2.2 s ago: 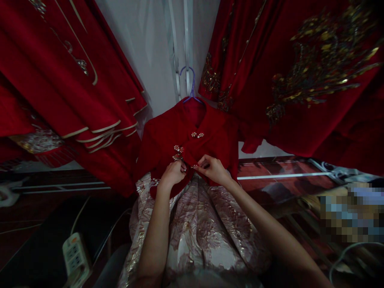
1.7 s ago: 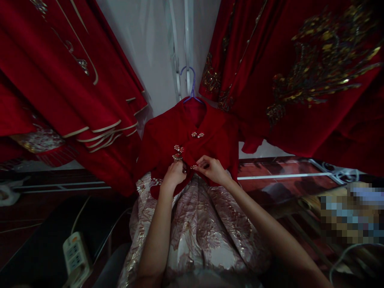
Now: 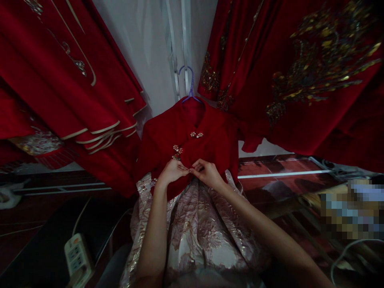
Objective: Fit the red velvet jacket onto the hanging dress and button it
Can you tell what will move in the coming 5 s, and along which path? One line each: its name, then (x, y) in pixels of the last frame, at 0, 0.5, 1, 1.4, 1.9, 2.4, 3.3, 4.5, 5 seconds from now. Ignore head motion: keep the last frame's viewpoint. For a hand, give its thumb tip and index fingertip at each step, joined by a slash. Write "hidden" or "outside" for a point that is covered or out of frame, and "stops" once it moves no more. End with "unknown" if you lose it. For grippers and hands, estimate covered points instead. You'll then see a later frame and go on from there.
red velvet jacket: (189, 146) (189, 146) (189, 145) (188, 145) (189, 145) (189, 146) (192, 146) (197, 146) (191, 121)
left hand: (190, 173)/(188, 172) (189, 173)/(187, 171) (191, 174)/(186, 172) (191, 172)/(185, 171) (193, 169)/(185, 164) (177, 152)/(177, 150) (189, 142)/(191, 140) (193, 131)/(198, 129) (155, 125)/(150, 105)
right hand: (191, 170)/(192, 168) (191, 169)/(193, 166) (199, 161)/(198, 159) (192, 173)/(192, 168) (189, 171)/(191, 169) (195, 176)/(195, 173) (202, 182)/(201, 179) (203, 151)/(203, 150) (201, 126)/(218, 116)

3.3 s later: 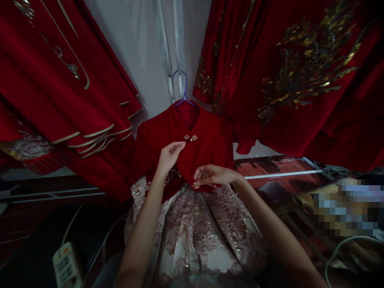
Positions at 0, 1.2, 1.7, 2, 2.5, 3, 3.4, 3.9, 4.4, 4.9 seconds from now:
red velvet jacket: (185, 150) (190, 149) (183, 124) (181, 122) (180, 129) (139, 192) stops
pink and gold brocade dress: (189, 229) (189, 229) (189, 229) (189, 229) (189, 229) (193, 201) (193, 205) (196, 212) (201, 211) (200, 209)
left hand: (183, 145)/(186, 143) (187, 134)/(192, 132) (150, 128)/(144, 109) (135, 120)/(130, 116) (131, 130)/(134, 137) (140, 122)/(142, 117) (140, 127)/(142, 126) (164, 150)/(168, 152) (204, 149)/(204, 150) (199, 153)/(200, 155)
right hand: (196, 185)/(195, 182) (197, 154)/(197, 153) (195, 129)/(212, 119) (214, 120)/(224, 115) (221, 125)/(227, 132) (239, 124)/(235, 124) (239, 128)/(235, 127) (228, 156)/(227, 158) (233, 145)/(230, 147) (242, 137)/(240, 137)

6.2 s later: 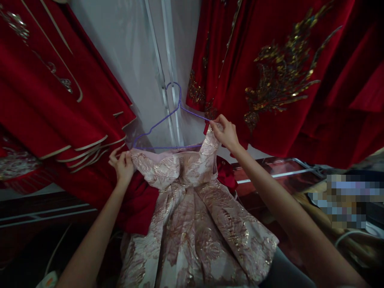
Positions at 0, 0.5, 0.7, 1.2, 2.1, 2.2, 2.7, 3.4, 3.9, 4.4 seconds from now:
red velvet jacket: (139, 205) (139, 205) (139, 205) (139, 205) (139, 205) (139, 205) (138, 204) (131, 206) (139, 171) (155, 167)
pink and gold brocade dress: (192, 210) (192, 210) (191, 210) (191, 210) (191, 211) (191, 211) (191, 212) (191, 214) (193, 216) (189, 218)
left hand: (129, 154)/(132, 154) (129, 150)/(132, 151) (130, 149)/(134, 149) (130, 148)/(134, 147) (140, 170)/(142, 169) (139, 178)/(143, 178) (143, 185)/(142, 171) (126, 170)/(130, 171) (147, 118)/(145, 127) (156, 134)/(156, 142)
right hand: (211, 122)/(214, 125) (212, 121)/(215, 125) (212, 122)/(215, 125) (212, 122)/(214, 125) (210, 124)/(212, 127) (210, 123)/(212, 127) (210, 124)/(212, 128) (210, 123)/(213, 128) (211, 123)/(213, 127) (194, 136)/(200, 135)

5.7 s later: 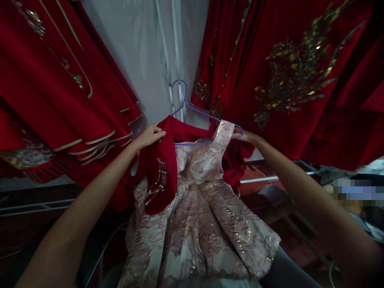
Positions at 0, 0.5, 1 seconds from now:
red velvet jacket: (165, 158) (172, 150) (184, 141)
left hand: (163, 133)/(159, 139) (167, 135)/(165, 138) (166, 133)/(165, 132)
right hand: (221, 130)/(223, 130) (225, 127)/(231, 121) (190, 143)/(192, 139)

